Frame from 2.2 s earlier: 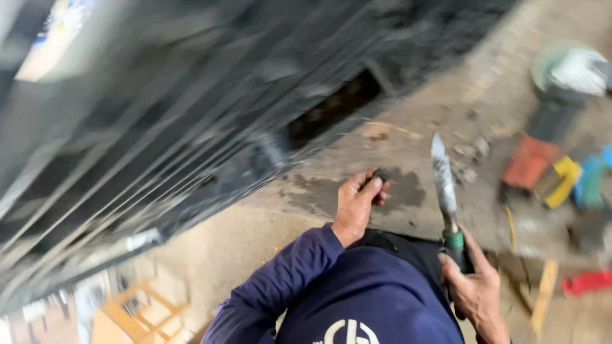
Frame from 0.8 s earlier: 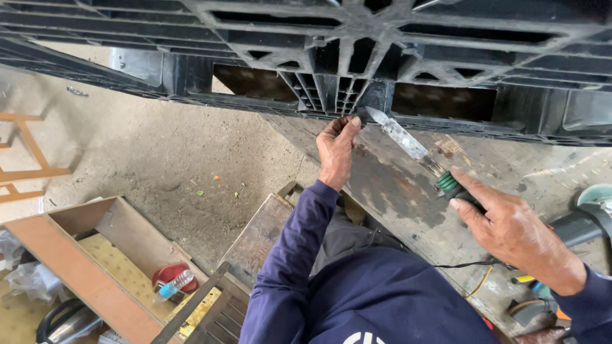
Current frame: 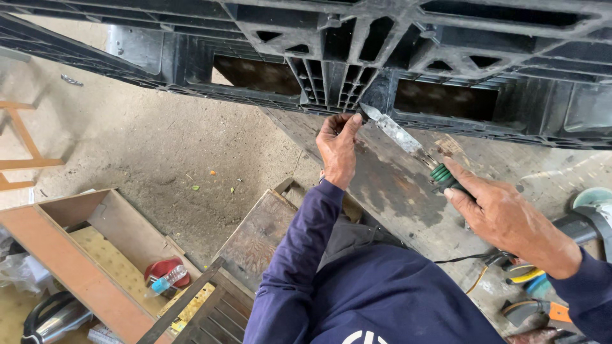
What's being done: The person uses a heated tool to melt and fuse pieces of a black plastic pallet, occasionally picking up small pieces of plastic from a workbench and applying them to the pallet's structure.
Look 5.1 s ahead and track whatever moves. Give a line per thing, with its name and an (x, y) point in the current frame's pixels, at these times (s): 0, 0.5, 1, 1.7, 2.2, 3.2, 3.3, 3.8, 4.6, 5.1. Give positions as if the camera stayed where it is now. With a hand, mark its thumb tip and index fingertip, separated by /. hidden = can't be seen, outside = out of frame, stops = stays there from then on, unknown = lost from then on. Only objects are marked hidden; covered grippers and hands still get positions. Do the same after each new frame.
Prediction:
left hand: (356, 116)/(353, 118) (362, 128)/(353, 119) (363, 125)/(364, 110) (354, 120)/(351, 119) (358, 110)/(359, 118) (355, 113)/(357, 115) (355, 112)/(356, 115) (354, 110)/(354, 112) (354, 112)/(356, 118) (356, 113)/(359, 117)

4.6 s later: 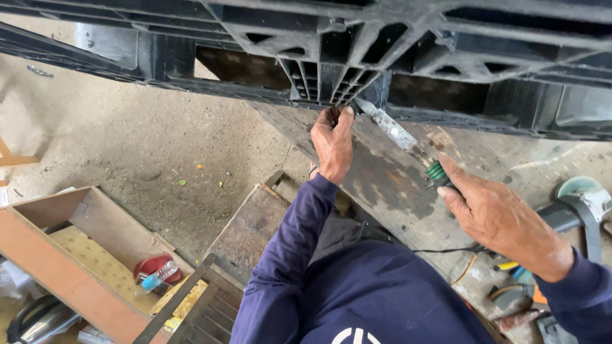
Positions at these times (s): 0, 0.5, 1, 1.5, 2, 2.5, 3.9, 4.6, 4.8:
green-handled soldering iron with flat blade: (423, 158) (423, 149) (422, 155) (421, 154) (426, 153) (428, 151) (423, 157) (449, 163) (448, 164)
left hand: (346, 108)/(349, 113) (349, 109)/(351, 113) (349, 110)/(351, 112) (349, 111)/(350, 112) (350, 114)/(349, 112) (347, 116)/(346, 115) (341, 120)/(341, 118) (370, 110)/(371, 119) (368, 110)/(369, 118)
right hand: (439, 196)/(443, 153) (442, 185)/(444, 143) (439, 191)/(439, 148) (437, 190)/(441, 148) (444, 193)/(442, 147) (446, 191)/(446, 145) (442, 194)/(442, 152) (467, 205)/(473, 167) (467, 205)/(471, 165)

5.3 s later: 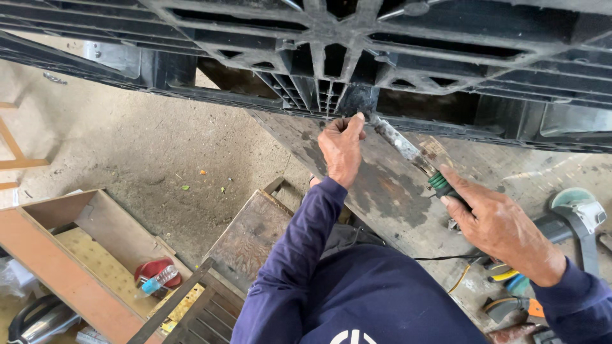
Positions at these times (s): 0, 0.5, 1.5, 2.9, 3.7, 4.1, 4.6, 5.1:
green-handled soldering iron with flat blade: (425, 166) (431, 159) (444, 154) (414, 187) (408, 190) (405, 192) (407, 189) (410, 190)
left hand: (359, 115)/(361, 126) (359, 115)/(357, 126) (356, 112)/(352, 123) (332, 99)/(293, 74) (327, 104)/(300, 74) (331, 102)/(304, 75) (332, 106)/(312, 94) (332, 108)/(312, 95)
right hand: (446, 205)/(444, 164) (449, 197)/(449, 154) (465, 195)/(462, 156) (419, 226)/(433, 188) (405, 227)/(425, 193) (402, 230)/(423, 192) (403, 225)/(425, 188) (408, 222)/(426, 193)

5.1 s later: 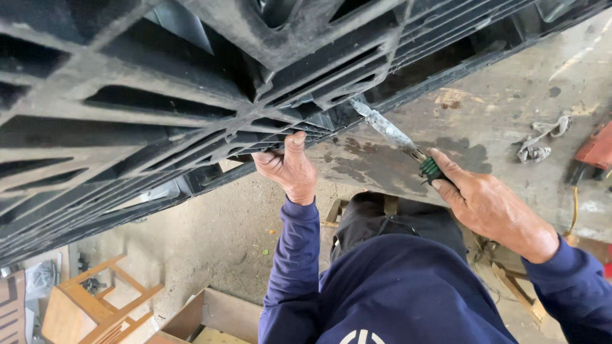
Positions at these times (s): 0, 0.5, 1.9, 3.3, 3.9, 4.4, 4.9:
green-handled soldering iron with flat blade: (417, 154) (430, 141) (438, 137) (441, 139) (439, 132) (437, 124) (438, 124)
left hand: (297, 135)/(277, 134) (290, 119)/(273, 127) (336, 109)/(273, 136) stops
right hand: (433, 185)/(435, 147) (460, 166)/(448, 141) (468, 158)/(450, 135) (471, 164)/(457, 133) (471, 161)/(456, 123) (465, 154)/(452, 113) (466, 152)/(453, 111)

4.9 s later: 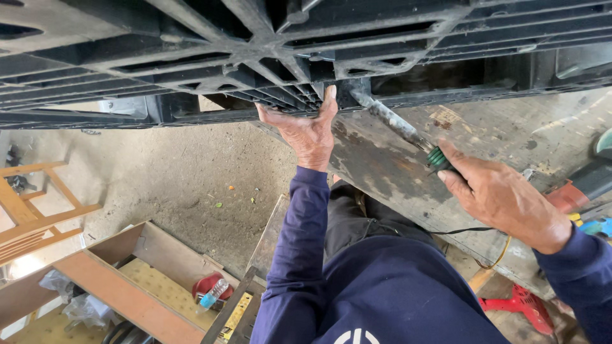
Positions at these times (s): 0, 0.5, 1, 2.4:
green-handled soldering iron with flat blade: (424, 145) (422, 138) (416, 159) (407, 170)
right hand: (438, 181)/(441, 138) (437, 175)/(440, 130) (432, 190)/(431, 165) (415, 199)/(420, 166)

